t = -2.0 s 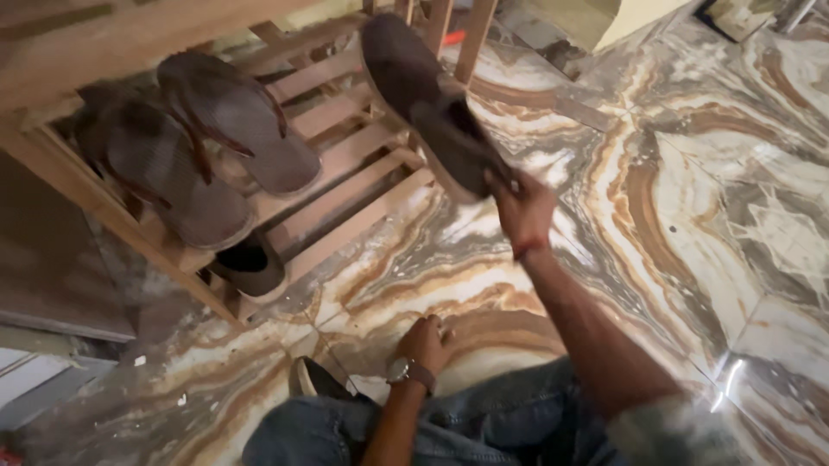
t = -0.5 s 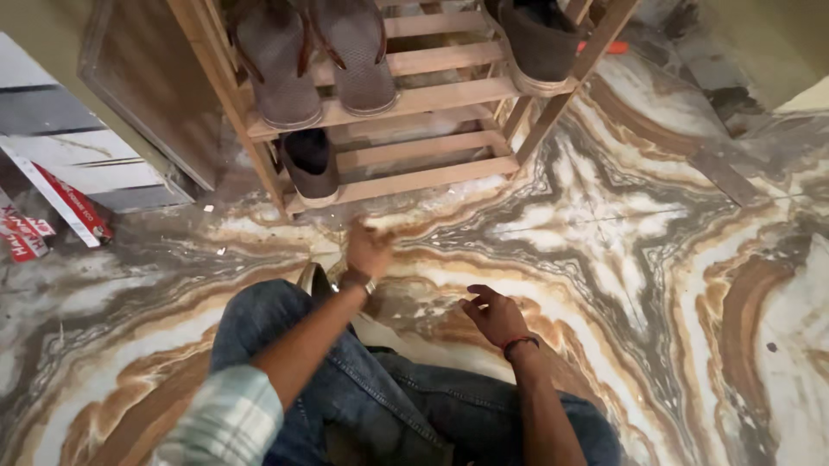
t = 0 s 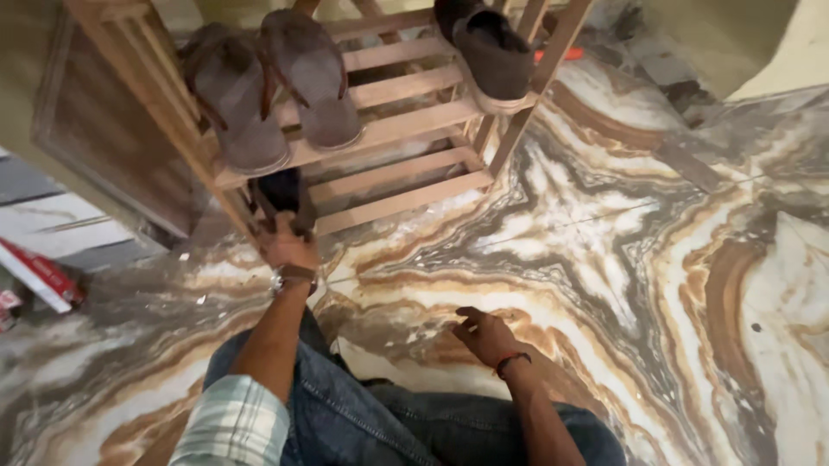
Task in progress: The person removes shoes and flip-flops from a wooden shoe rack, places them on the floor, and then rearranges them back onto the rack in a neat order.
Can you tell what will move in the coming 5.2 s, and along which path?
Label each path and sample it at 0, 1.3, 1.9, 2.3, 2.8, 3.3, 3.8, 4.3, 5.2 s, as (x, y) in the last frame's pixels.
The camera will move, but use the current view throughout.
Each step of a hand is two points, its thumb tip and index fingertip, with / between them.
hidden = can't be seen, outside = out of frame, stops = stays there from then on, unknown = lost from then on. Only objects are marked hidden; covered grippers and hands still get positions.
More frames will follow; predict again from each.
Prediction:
dark brown loafer: (281, 197) (437, 273) (433, 271) (436, 269) (433, 265) (422, 266) (420, 262) (426, 268) (436, 262)
left hand: (308, 231)/(292, 215) (423, 346)/(409, 308) (420, 335)/(407, 288) (422, 336)/(410, 293) (423, 340)/(416, 296) (425, 334)/(406, 289) (424, 329)/(403, 291) (418, 308)/(389, 300) (433, 326)/(412, 295)
right hand: (456, 326)/(459, 310) (431, 349)/(456, 302) (429, 343)/(444, 299) (434, 329)/(450, 293) (436, 325)/(448, 296) (443, 330)/(458, 303) (432, 317)/(444, 314) (441, 331)/(446, 315) (443, 322)/(445, 305)

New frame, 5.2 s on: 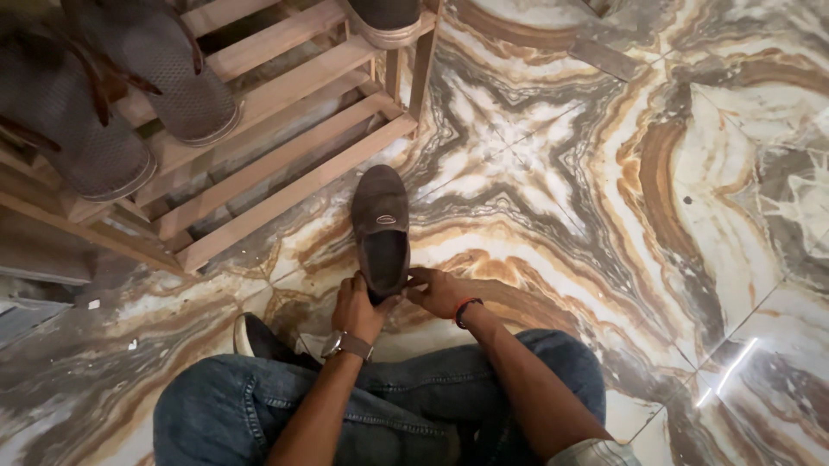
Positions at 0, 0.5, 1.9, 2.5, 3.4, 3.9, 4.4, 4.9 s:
dark brown loafer: (382, 232) (382, 238) (284, 26) outside outside outside outside outside
left hand: (399, 297)/(368, 273) (386, 287)/(369, 289) (330, 72)/(291, 89) (341, 39)/(303, 50) (364, 54)/(304, 32) (353, 32)/(287, 26) (365, 102)/(329, 87) (368, 320)/(354, 301)
right hand: (407, 290)/(405, 272) (421, 268)/(421, 253) (420, 262)/(431, 246) (418, 266)/(426, 250) (413, 272)/(421, 253) (414, 271)/(420, 253) (412, 273)/(419, 254) (416, 286)/(419, 271)

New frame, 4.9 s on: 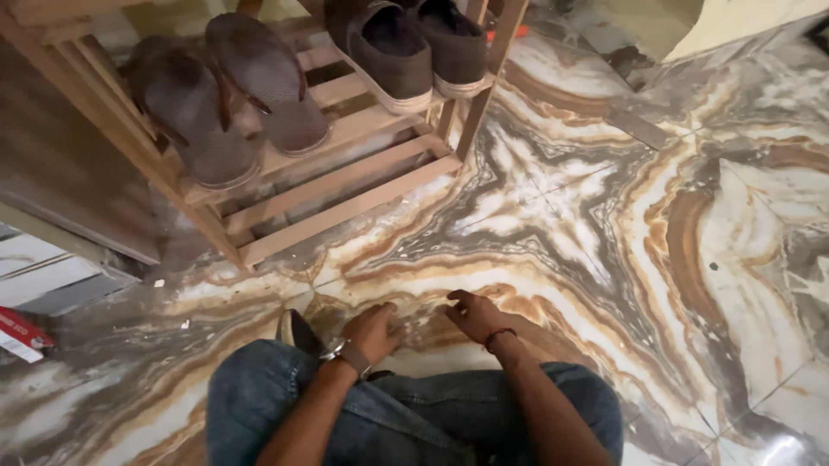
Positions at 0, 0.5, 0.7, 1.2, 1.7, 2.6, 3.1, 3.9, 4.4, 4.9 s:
brown flip-flop: (268, 83) (268, 83) (268, 83) (278, 83) (307, 111) (423, 158) (429, 151) (436, 145) stops
brown flip-flop: (194, 114) (194, 114) (194, 114) (194, 114) (194, 114) (194, 114) (194, 114) (194, 114) (196, 114) (305, 196)
left hand: (403, 333)/(392, 314) (405, 340)/(398, 315) (411, 335)/(401, 314) (415, 331)/(405, 311) (415, 332)/(403, 313) (414, 341)/(403, 324) (408, 340)/(396, 323) (390, 322)/(379, 305) (280, 164)/(193, 140) (351, 289)/(307, 265)
right hand: (447, 311)/(451, 297) (414, 280)/(418, 266) (345, 210)/(357, 174) (265, 151)/(290, 128) (323, 191)/(341, 144) (424, 185)/(449, 162) (426, 175)/(456, 145) (421, 329)/(425, 307) (423, 330)/(428, 308) (458, 280)/(464, 267)

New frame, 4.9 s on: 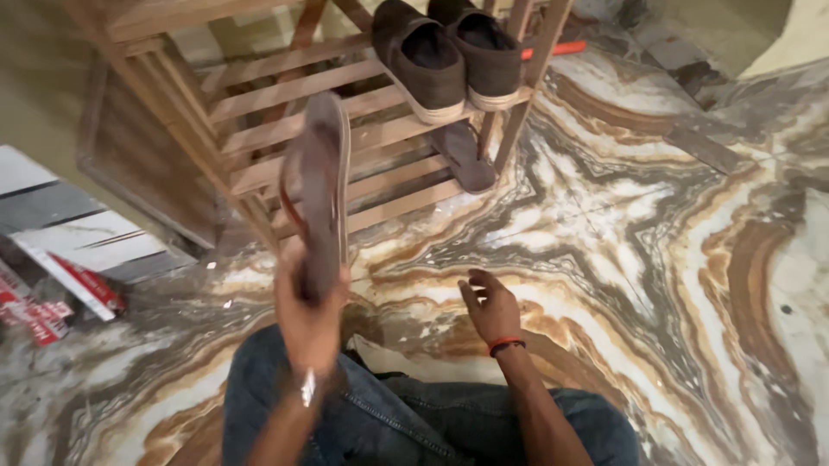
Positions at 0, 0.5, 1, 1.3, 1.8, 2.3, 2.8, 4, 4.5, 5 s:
dark brown loafer: (420, 58) (420, 58) (420, 58) (420, 58) (420, 58) (420, 58) (420, 58) (317, 198) (279, 205) (279, 205)
brown flip-flop: (319, 194) (389, 213) (415, 170) (420, 170) (411, 164) stops
left hand: (344, 280)/(308, 256) (404, 263)/(380, 259) (449, 198)/(407, 179) (451, 200)/(413, 181) (419, 323)/(411, 309) (416, 353)/(413, 331) (420, 352)/(421, 331) (442, 367)/(443, 339) (439, 362)/(438, 331) (431, 362)/(429, 335)
right hand: (464, 286)/(472, 273) (486, 266)/(489, 260) (471, 266)/(473, 261) (467, 269)/(469, 262) (450, 288)/(454, 279) (441, 337)/(447, 329) (437, 192)/(463, 166) (338, 244)/(350, 237) (288, 245)/(297, 217) (468, 85)/(490, 33)

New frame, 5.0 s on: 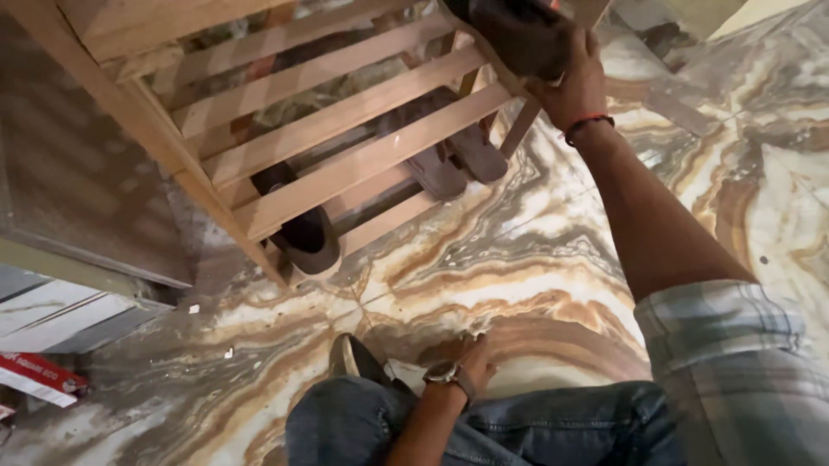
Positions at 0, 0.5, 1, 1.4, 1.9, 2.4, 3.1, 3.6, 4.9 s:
dark brown loafer: (516, 34) (521, 213) (385, 187) (336, 183) (336, 183) (336, 183) (336, 183) (336, 183) (501, 279)
left hand: (494, 370)/(479, 340) (493, 375)/(478, 354) (490, 369)/(479, 341) (490, 360)/(481, 334) (471, 365)/(463, 339) (462, 365)/(450, 343) (476, 364)/(462, 336) (477, 363)/(467, 336) (458, 293)/(435, 277)
right hand: (527, 75)/(563, 16) (547, 300)/(568, 302) (417, 245)/(435, 235) (378, 254)/(385, 216) (496, 339)/(496, 328) (491, 341)/(488, 324) (488, 340)/(487, 323) (486, 332)/(485, 320) (560, 300)/(568, 297)

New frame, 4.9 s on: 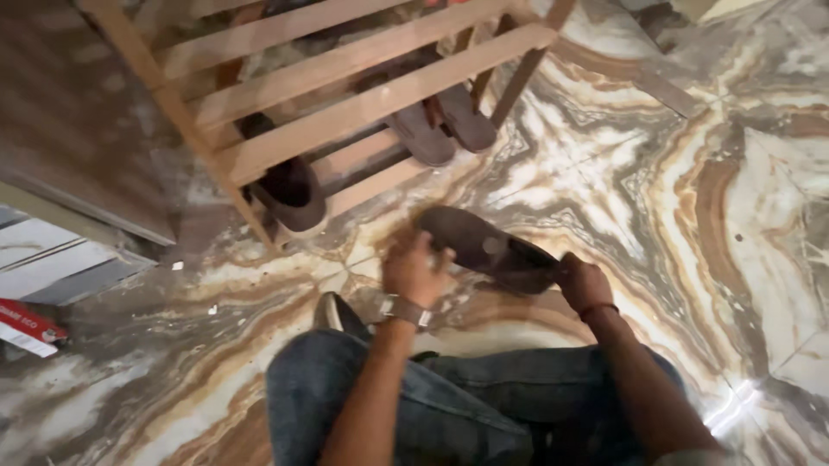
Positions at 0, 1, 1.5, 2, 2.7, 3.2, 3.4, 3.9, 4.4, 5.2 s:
dark brown loafer: (492, 250) (529, 218) (535, 203) (530, 219) (530, 219) (530, 219) (543, 212) stops
dark brown loafer: (285, 184) (285, 184) (285, 184) (285, 184) (285, 184) (289, 175) (296, 171) (321, 180) (353, 214) (438, 248)
brown flip-flop: (459, 110) (459, 110) (459, 110) (459, 110) (574, 188) (654, 232) (652, 242) stops
brown flip-flop: (414, 126) (415, 131) (473, 272) (472, 279) (472, 279) (472, 279) (472, 279) (472, 279) (505, 268) (478, 231)
left hand: (449, 252)/(427, 237) (463, 197)/(445, 168) (493, 354)/(472, 333) (455, 234)/(432, 210) (360, 216)/(324, 197) (303, 200)/(271, 206) (301, 203)/(284, 204) (322, 224)/(307, 214) (374, 263)/(330, 253) (442, 303)/(424, 261)
right hand: (548, 270)/(557, 267) (549, 244)/(564, 239) (546, 248)/(555, 242) (494, 196)/(516, 169) (585, 243)/(634, 201) (580, 252)/(595, 234) (542, 277)/(557, 263) (503, 313)/(497, 286) (505, 286)/(531, 242) (496, 288)/(499, 269)

